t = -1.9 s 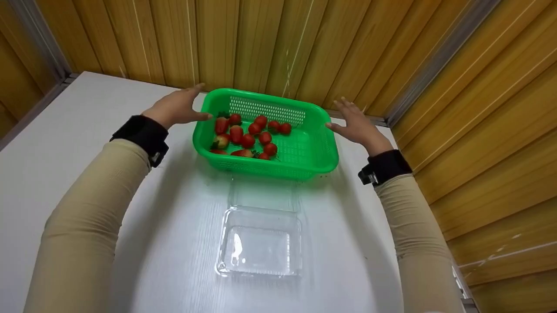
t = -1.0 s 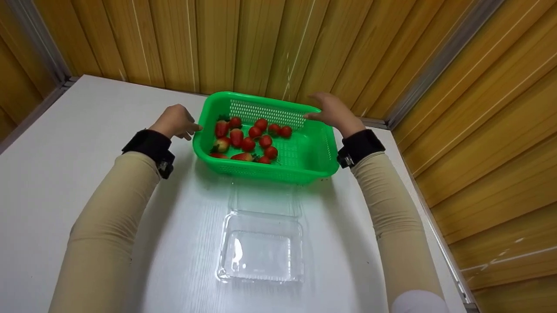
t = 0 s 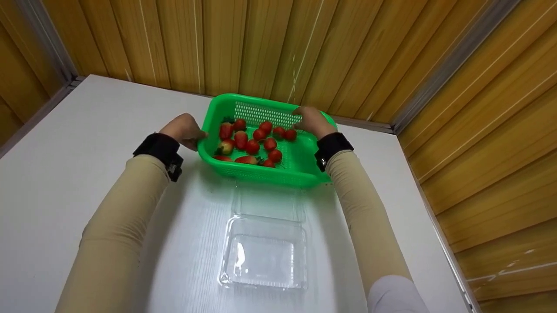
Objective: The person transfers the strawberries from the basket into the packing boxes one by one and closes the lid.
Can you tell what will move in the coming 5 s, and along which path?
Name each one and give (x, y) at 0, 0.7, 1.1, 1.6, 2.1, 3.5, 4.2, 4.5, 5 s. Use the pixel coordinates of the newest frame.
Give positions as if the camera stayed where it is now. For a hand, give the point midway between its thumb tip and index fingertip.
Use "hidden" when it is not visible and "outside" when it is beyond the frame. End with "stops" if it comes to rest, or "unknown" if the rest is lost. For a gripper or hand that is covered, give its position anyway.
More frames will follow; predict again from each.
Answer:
red strawberry with thin stem: (291, 135) (291, 135) (290, 134) (289, 134) (290, 133) (298, 122) (298, 138) (293, 156) (285, 206)
left hand: (209, 141) (208, 142) (209, 141) (209, 141) (210, 140) (205, 137) (211, 141) (224, 162) (234, 212)
right hand: (298, 124) (293, 133) (293, 134) (292, 136) (293, 136) (303, 125) (302, 144) (298, 163) (293, 209)

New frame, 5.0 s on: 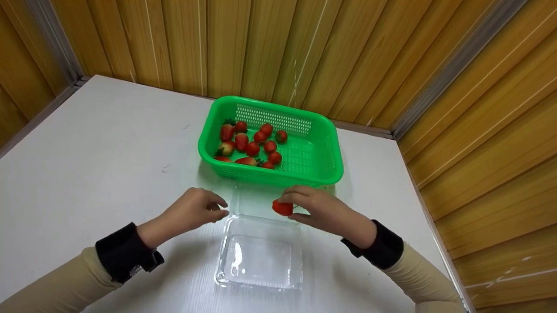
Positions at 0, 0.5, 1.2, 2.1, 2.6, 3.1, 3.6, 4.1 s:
red strawberry with thin stem: (283, 207) (276, 235) (265, 257) (266, 251) stops
left hand: (232, 212) (230, 240) (230, 256) (235, 255) (234, 253) (224, 215) (222, 164) (222, 111)
right hand: (290, 211) (283, 243) (270, 262) (271, 254) (271, 256) (283, 242) (305, 180) (316, 124)

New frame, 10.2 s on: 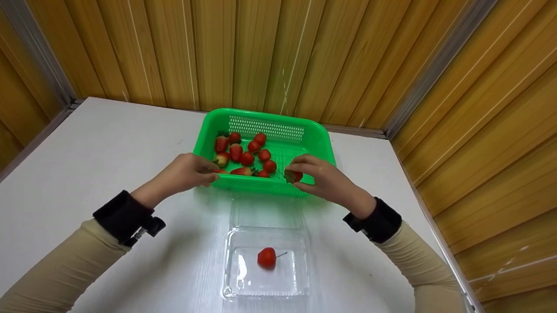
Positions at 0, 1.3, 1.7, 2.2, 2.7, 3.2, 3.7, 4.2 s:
red strawberry with green leaves: (293, 175) (286, 264) (284, 271) (284, 275) (283, 275) (279, 271) stops
left hand: (223, 178) (231, 244) (234, 252) (236, 254) (237, 251) (235, 249) (233, 248) (218, 182)
right hand: (295, 182) (288, 271) (286, 279) (287, 281) (284, 281) (282, 278) (293, 249) (304, 161)

